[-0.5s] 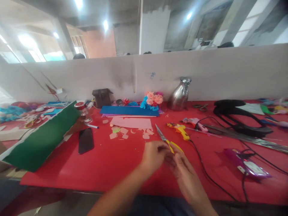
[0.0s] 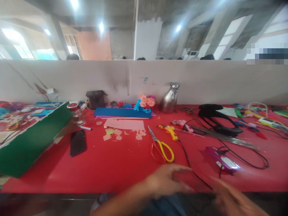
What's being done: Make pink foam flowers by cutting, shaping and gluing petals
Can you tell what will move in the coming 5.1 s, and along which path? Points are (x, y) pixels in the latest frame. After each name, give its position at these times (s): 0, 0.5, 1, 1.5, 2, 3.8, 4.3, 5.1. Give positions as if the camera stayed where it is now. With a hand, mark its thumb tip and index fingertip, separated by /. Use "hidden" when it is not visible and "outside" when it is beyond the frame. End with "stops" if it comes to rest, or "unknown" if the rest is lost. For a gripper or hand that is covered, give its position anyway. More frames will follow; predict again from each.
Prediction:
pink foam petal: hidden hidden hidden hidden hidden (143, 133) (139, 138) (140, 137)
left hand: (190, 190)/(188, 168) (140, 139)/(142, 133) (124, 138)/(123, 131) (129, 142)/(129, 136) (116, 138)/(122, 135) (127, 140)/(130, 139) (128, 147)/(133, 136) (132, 151)/(136, 148)

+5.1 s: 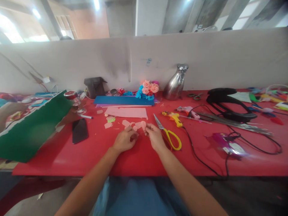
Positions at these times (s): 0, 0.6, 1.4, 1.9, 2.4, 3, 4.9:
left hand: (134, 138)/(138, 136) (129, 133)/(130, 131) (131, 132)/(134, 129) (96, 160)/(100, 162) (99, 136)/(102, 138) (121, 116)/(124, 117) unknown
right hand: (145, 128)/(144, 125) (147, 127)/(148, 120) (145, 136)/(143, 137) (136, 122)/(133, 123) (138, 116)/(136, 117) (130, 117)/(129, 117) (229, 124)/(231, 122)

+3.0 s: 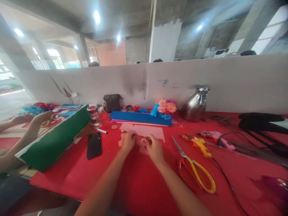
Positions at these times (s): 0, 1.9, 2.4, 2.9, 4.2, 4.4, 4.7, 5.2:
thin floral wire stem: hidden hidden outside (286, 95) (130, 133) (131, 135) (130, 139) (137, 133)
right hand: (145, 138)/(144, 138) (283, 165)/(285, 162) outside outside (131, 128)/(130, 127) (133, 135)/(132, 135) (136, 142)/(132, 141) (135, 148)/(133, 148)

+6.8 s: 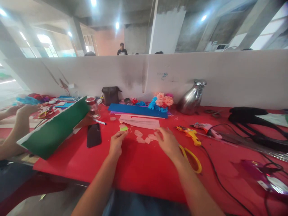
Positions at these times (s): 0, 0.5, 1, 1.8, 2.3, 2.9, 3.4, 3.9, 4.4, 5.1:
red and yellow handled scissors: (184, 151) (180, 150) (160, 151) (136, 145) stops
left hand: (128, 132)/(127, 133) (125, 132)/(123, 132) (121, 130)/(120, 131) (124, 131)/(122, 133) stops
right hand: (157, 134)/(155, 131) (181, 156)/(180, 148) (161, 160)/(156, 159) (133, 144)/(136, 146) (134, 144)/(136, 147) (135, 143)/(136, 146) (135, 142)/(135, 145) (133, 143)/(133, 145) (131, 146)/(132, 148) (133, 149)/(135, 148)

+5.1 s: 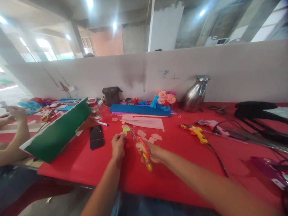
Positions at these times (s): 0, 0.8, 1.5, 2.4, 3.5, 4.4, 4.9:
red and yellow handled scissors: (140, 146) (144, 144) (148, 143) hidden (155, 160) (142, 151) (142, 150)
thin floral wire stem: (125, 134) (124, 135) (110, 137) (121, 141) (122, 136) stops
left hand: (126, 132)/(124, 135) (125, 132)/(124, 135) (126, 132)/(124, 133) (133, 138)/(131, 140) (124, 134)/(123, 135) (127, 137)/(126, 138) (127, 137)/(127, 138)

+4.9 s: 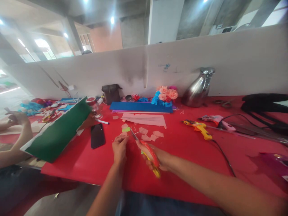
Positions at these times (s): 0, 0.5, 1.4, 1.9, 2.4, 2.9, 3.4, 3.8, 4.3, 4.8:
red and yellow handled scissors: (144, 148) (144, 147) (143, 148) (145, 144) (144, 145) (145, 146) (154, 155) (164, 163) (203, 167) (201, 163)
thin floral wire stem: (125, 136) (125, 137) (125, 135) (126, 136) (124, 136) (124, 136) (123, 136) (124, 136) (130, 131) (137, 132)
left hand: (128, 136)/(128, 137) (130, 136)/(129, 137) (129, 136)/(128, 136) (129, 136)/(128, 136) (128, 136)/(127, 137) (128, 136)/(127, 136) (125, 136)/(125, 138) (128, 136)/(127, 137) (137, 134)/(137, 135) (141, 133)/(142, 134)

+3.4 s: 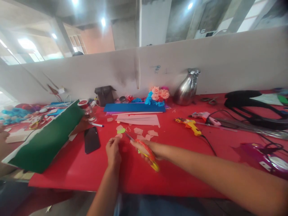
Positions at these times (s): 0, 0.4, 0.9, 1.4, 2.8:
red and yellow handled scissors: (149, 154) (158, 161) (194, 161) (192, 157) (194, 146)
thin floral wire stem: (118, 138) (119, 138) (125, 132) (132, 132) (128, 131)
left hand: (120, 137)/(120, 139) (123, 137)/(122, 139) (132, 134)/(132, 136) (136, 133)/(137, 134) (131, 133)/(133, 135)

